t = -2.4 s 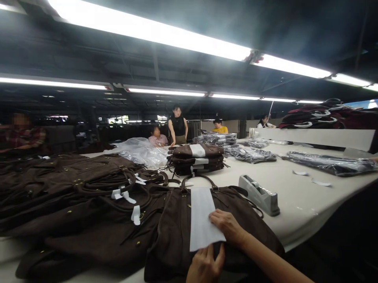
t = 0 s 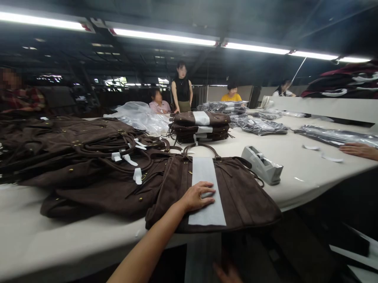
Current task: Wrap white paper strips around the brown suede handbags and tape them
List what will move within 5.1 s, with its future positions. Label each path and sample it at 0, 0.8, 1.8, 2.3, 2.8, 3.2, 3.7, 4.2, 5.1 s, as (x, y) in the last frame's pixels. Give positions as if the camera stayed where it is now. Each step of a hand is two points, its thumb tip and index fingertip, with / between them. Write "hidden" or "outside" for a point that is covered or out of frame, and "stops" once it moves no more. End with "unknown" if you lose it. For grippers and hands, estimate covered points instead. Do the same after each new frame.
white paper strip: (206, 212) (210, 215) (207, 189) (211, 199) (209, 195) (222, 201) (210, 194) (211, 201) (211, 199)
left hand: (215, 202)/(216, 193) (216, 235)/(218, 199) (215, 211)/(220, 196) (219, 212)/(225, 202) (213, 200)/(215, 203) (209, 195)/(209, 204) unknown
right hand: (213, 263)/(214, 244) (226, 273)/(220, 251) unknown

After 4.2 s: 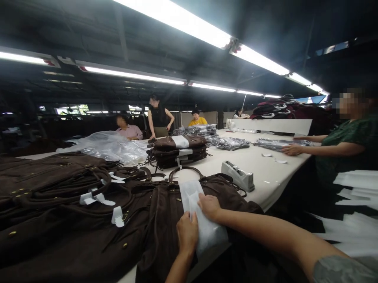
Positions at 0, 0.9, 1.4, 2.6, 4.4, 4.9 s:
white paper strip: (204, 222) (208, 216) (207, 214) (206, 220) (203, 216) (203, 216)
piece of clear tape: hidden hidden hidden hidden (251, 178) (207, 185)
left hand: (193, 214)/(195, 221) (188, 209)/(190, 217) (187, 209)/(189, 216) (188, 210)/(188, 211) unknown
right hand: (199, 202)/(200, 201) (211, 215)/(214, 217) (214, 228)/(217, 226) (205, 202)/(208, 207) (254, 178)/(255, 183) (210, 180)/(211, 186)

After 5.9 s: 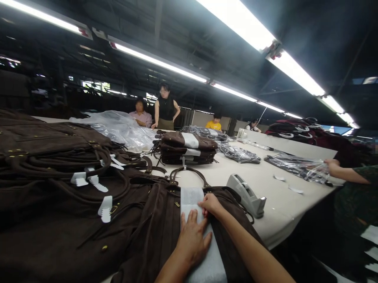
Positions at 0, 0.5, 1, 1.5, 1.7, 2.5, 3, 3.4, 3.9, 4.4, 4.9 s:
piece of clear tape: hidden hidden (254, 191) (267, 202) (266, 205) (191, 205) (192, 210) (193, 213) (195, 204) hidden hidden
piece of clear tape: hidden hidden hidden hidden hidden hidden hidden hidden hidden (254, 193) (266, 196)
right hand: (198, 204)/(202, 202) (251, 190)/(252, 193) (253, 189)/(256, 193) (267, 202)/(267, 208) (268, 206)/(268, 214) (193, 201)/(193, 196) (190, 206)/(191, 205) (191, 213)/(194, 213) (254, 189)/(255, 190) (254, 194)/(257, 197) (267, 193)/(269, 199)

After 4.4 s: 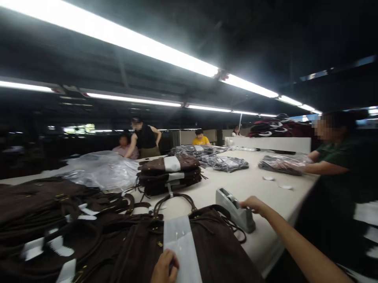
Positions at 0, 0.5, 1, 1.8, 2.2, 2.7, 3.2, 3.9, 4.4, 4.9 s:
piece of clear tape: (239, 204) (247, 205) (251, 217) (199, 234) (182, 245) (166, 255) (168, 250) (171, 245) (175, 251) hidden
left hand: (171, 268)/(175, 270) (174, 267)/(176, 270) (174, 264)/(176, 269) (171, 276)/(179, 273) (170, 279)/(181, 274) (168, 281)/(182, 269) (170, 280)/(181, 275) (170, 279)/(180, 276) (174, 276)/(180, 273) outside/(177, 274)
right hand: (238, 205)/(242, 208) (247, 201)/(251, 207) (253, 215)/(255, 224) (201, 231)/(201, 233) unknown

